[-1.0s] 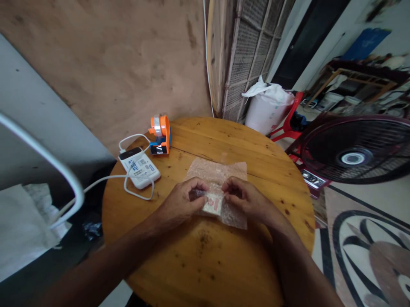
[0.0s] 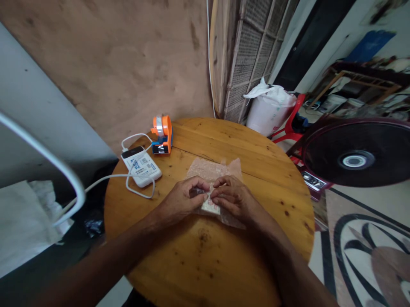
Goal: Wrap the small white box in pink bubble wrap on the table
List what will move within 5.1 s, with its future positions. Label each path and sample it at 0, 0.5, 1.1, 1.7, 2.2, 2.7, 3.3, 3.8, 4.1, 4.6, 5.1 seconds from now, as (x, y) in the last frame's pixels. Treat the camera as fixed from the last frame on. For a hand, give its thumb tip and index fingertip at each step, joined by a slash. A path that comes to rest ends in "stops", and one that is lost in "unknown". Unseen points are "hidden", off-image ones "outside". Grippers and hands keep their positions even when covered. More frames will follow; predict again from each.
pink bubble wrap sheet: (216, 181) (212, 188) (210, 188) (211, 188) (218, 185) (220, 183) (225, 184) (229, 189) (227, 195) (228, 194) (224, 198)
left hand: (208, 196)/(210, 192) (181, 193)/(186, 183) (175, 198)/(173, 186) (193, 198)/(181, 203) (205, 199)/(203, 194) (207, 197)/(205, 195) (209, 207)/(215, 208) (213, 208)/(216, 210) (210, 207)/(217, 206) (211, 210)/(214, 209) (209, 210)/(212, 211)
right hand: (214, 200)/(212, 201) (214, 200)/(214, 205) (215, 200)/(213, 203) (216, 199)/(213, 203) (217, 200)/(213, 203) (218, 199)/(213, 204) (218, 201)/(214, 204) (223, 202)/(219, 188) (227, 182)/(227, 185) (241, 177)/(242, 178) (236, 217)/(233, 210)

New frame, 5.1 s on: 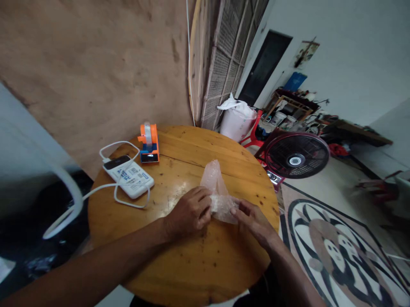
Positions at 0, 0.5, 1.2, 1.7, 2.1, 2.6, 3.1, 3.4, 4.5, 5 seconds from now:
pink bubble wrap sheet: (220, 196) (218, 194) (221, 191) (221, 189) (220, 189) (220, 188) (215, 186) (213, 187) (218, 188) (220, 193)
left hand: (209, 208)/(211, 209) (208, 209)/(210, 209) (209, 208)/(212, 208) (209, 208)/(212, 208) (209, 207)/(211, 208) (211, 208)/(211, 210) (211, 206)/(211, 208) (210, 206)/(214, 199) (214, 211)/(215, 212) (212, 217)/(215, 214)
right hand: (232, 209)/(226, 205) (224, 188)/(232, 198) (234, 196)/(235, 198) (225, 202)/(232, 205) (226, 202)/(231, 197) (221, 197)/(226, 184) (218, 195)/(222, 177) (219, 200)/(222, 175) (221, 206)/(217, 180) (238, 186)/(235, 173)

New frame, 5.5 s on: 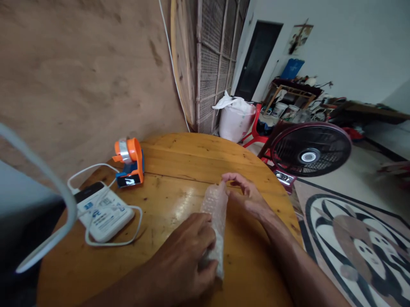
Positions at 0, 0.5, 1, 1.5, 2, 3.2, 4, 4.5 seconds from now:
right hand: (226, 190)/(223, 181) (228, 192)/(230, 194) (221, 193)/(219, 190) (221, 195)/(215, 184) (223, 196)/(219, 179) (218, 195)/(218, 181) (215, 195)/(215, 180) (217, 196)/(218, 180)

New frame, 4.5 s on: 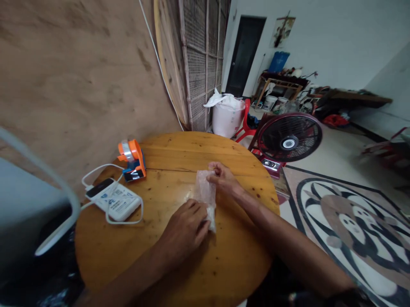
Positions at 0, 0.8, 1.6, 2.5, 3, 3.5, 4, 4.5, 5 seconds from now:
small white box: hidden hidden hidden (200, 237) (201, 232) (200, 207) stops
pink bubble wrap sheet: (206, 194) (206, 216) (206, 225) (202, 232) (202, 229) (201, 202) (200, 200) (199, 202) (198, 204)
left hand: (207, 220)/(207, 223) (203, 222)/(202, 218) (203, 224)/(202, 221) (191, 242)/(202, 227) (198, 232)/(203, 221) (200, 189)/(197, 199) (200, 196)/(203, 193) (199, 196)/(201, 198) (199, 195)/(201, 200)
right hand: (207, 179)/(209, 167) (207, 218)/(210, 192) (211, 231)/(210, 206) (215, 244)/(205, 225) (214, 240)/(208, 218) (201, 205)/(207, 177) (202, 198)/(207, 175) stops

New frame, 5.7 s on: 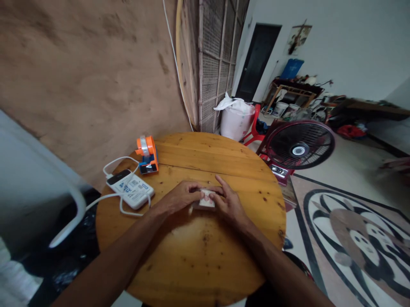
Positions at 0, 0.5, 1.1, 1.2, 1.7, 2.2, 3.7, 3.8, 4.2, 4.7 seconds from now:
left hand: (204, 196)/(209, 196) (204, 195)/(208, 194) (204, 194)/(207, 193) (205, 194)/(207, 193) (203, 195)/(209, 190) (205, 194)/(209, 191) (205, 194)/(209, 196) (203, 195)/(209, 197) (200, 197)/(207, 184) (210, 205)/(212, 177)
right hand: (211, 194)/(214, 175) (211, 194)/(213, 176) (212, 196)/(209, 180) (213, 197)/(209, 181) (212, 197)/(208, 183) (212, 196)/(208, 186) (219, 197)/(213, 182) (222, 194)/(217, 180) (212, 210)/(216, 180) (209, 207)/(214, 179)

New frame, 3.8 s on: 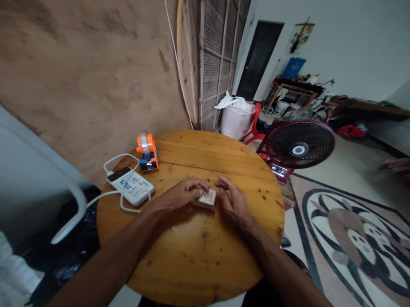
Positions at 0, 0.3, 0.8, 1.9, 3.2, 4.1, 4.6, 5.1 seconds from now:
left hand: (203, 193)/(209, 194) (199, 195)/(207, 182) (209, 202)/(211, 175) (204, 201)/(205, 191) (191, 184)/(197, 183) (189, 180)/(195, 179) stops
right hand: (221, 192)/(217, 178) (211, 207)/(216, 177) (209, 204)/(214, 177) (225, 181)/(226, 172) (231, 177)/(230, 175) (230, 177)/(229, 175) (228, 181)/(229, 175) (228, 183)/(229, 176)

